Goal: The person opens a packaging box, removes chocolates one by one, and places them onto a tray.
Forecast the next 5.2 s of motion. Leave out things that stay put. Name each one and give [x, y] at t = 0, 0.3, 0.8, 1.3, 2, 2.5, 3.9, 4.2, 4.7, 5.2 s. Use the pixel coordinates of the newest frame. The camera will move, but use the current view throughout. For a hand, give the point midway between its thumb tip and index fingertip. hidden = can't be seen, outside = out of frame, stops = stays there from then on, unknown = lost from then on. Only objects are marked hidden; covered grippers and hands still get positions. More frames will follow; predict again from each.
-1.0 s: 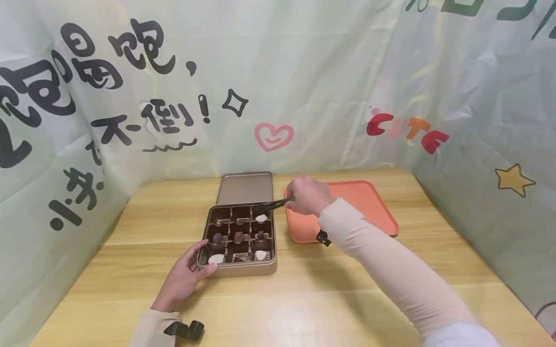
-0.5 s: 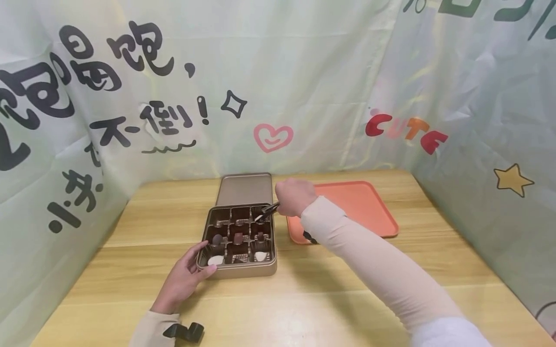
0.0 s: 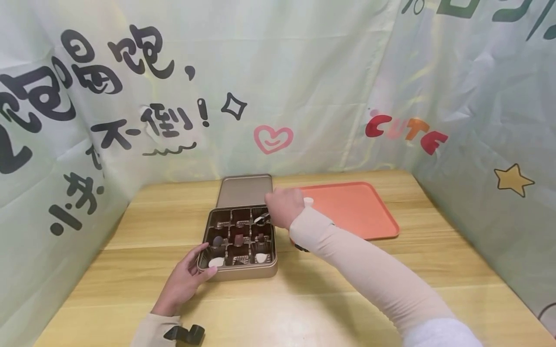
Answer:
metal tongs: [264, 217] [266, 216] [268, 212] [272, 210] [279, 202] [288, 197] [324, 193] [329, 193] [336, 193] [338, 192]
white heart-shaped chocolate: [259, 220] [258, 218] [258, 214] [260, 212] [265, 205] [273, 199] [310, 194] [314, 194] [321, 194] [322, 198]
right hand: [280, 212] [285, 210] [290, 209] [289, 210] [294, 205] [305, 202] [342, 198] [346, 198] [354, 198] [357, 198]

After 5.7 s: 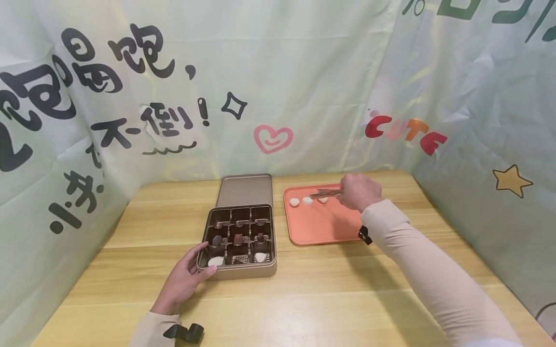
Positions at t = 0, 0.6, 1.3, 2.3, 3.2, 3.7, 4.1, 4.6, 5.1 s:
metal tongs: [330, 193] [317, 196] [291, 201] [242, 224] [225, 234] [224, 236] [222, 237] [225, 234] [225, 228]
right hand: [347, 199] [334, 201] [303, 205] [260, 224] [241, 231] [240, 231] [236, 229] [241, 226] [244, 224]

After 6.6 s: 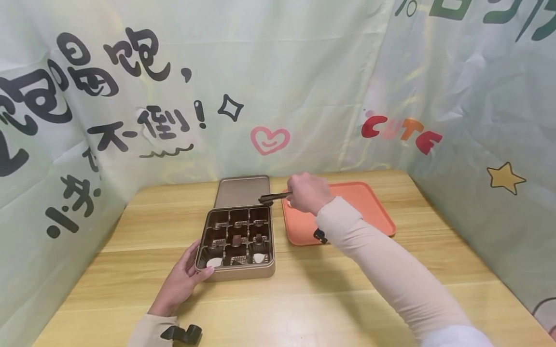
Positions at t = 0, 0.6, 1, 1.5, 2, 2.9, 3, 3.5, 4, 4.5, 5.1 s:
metal tongs: [279, 196] [306, 192] [323, 190] [341, 191] [341, 189] [313, 188] [309, 189] [291, 194] [274, 200] [261, 214] [252, 228]
dark oval chocolate: [267, 201] [295, 196] [312, 194] [329, 195] [330, 199] stops
right hand: [294, 202] [325, 197] [342, 197] [357, 201] [359, 200] [335, 196] [330, 197] [312, 198] [295, 203] [282, 213] [270, 223]

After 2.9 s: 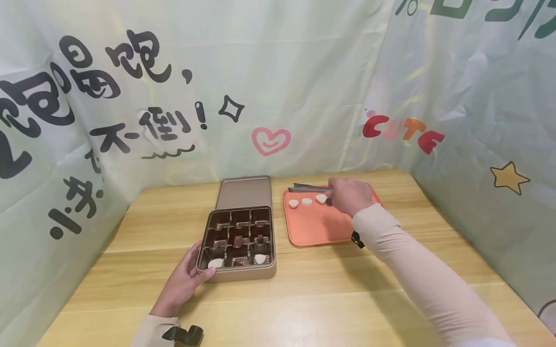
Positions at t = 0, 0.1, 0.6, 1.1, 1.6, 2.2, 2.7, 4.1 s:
metal tongs: [314, 188] [310, 189] [292, 194] [275, 201] [262, 215] [253, 229] [246, 234] [265, 213]
brown rectangular chocolate: [238, 241] [238, 241] [238, 241] [238, 241] [238, 241] [238, 241] [238, 241] [250, 219]
right hand: [336, 197] [332, 198] [313, 198] [296, 204] [283, 214] [271, 224] [262, 228] [282, 217]

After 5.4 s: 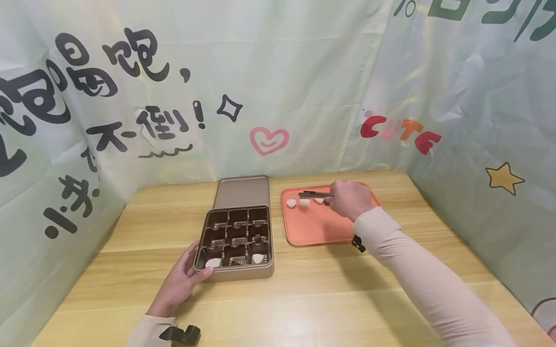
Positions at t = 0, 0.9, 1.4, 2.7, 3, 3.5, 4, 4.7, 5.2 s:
metal tongs: [319, 195] [347, 193] [356, 193] [310, 197] [300, 206] [285, 218] [275, 224] [266, 231] [269, 227]
brown rectangular chocolate: [305, 196] [335, 193] [342, 198] hidden hidden [344, 202] stops
right hand: [336, 204] [365, 202] [374, 204] [330, 204] [317, 210] [301, 218] [292, 224] [283, 229] [287, 227]

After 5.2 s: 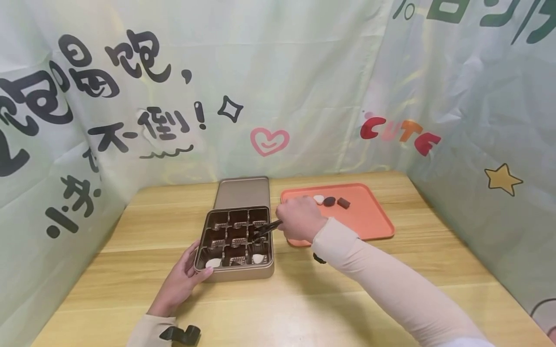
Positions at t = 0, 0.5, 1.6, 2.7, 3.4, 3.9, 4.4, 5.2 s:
metal tongs: [269, 227] [274, 226] [269, 232] [266, 226] [282, 213] [306, 206] [325, 198] [351, 193]
small round brown chocolate: [257, 239] [257, 239] [256, 238] [254, 233] [269, 219] [292, 210] [312, 201] [339, 195]
right hand: [287, 228] [292, 228] [285, 231] [284, 226] [301, 216] [322, 211] [343, 204] [370, 202]

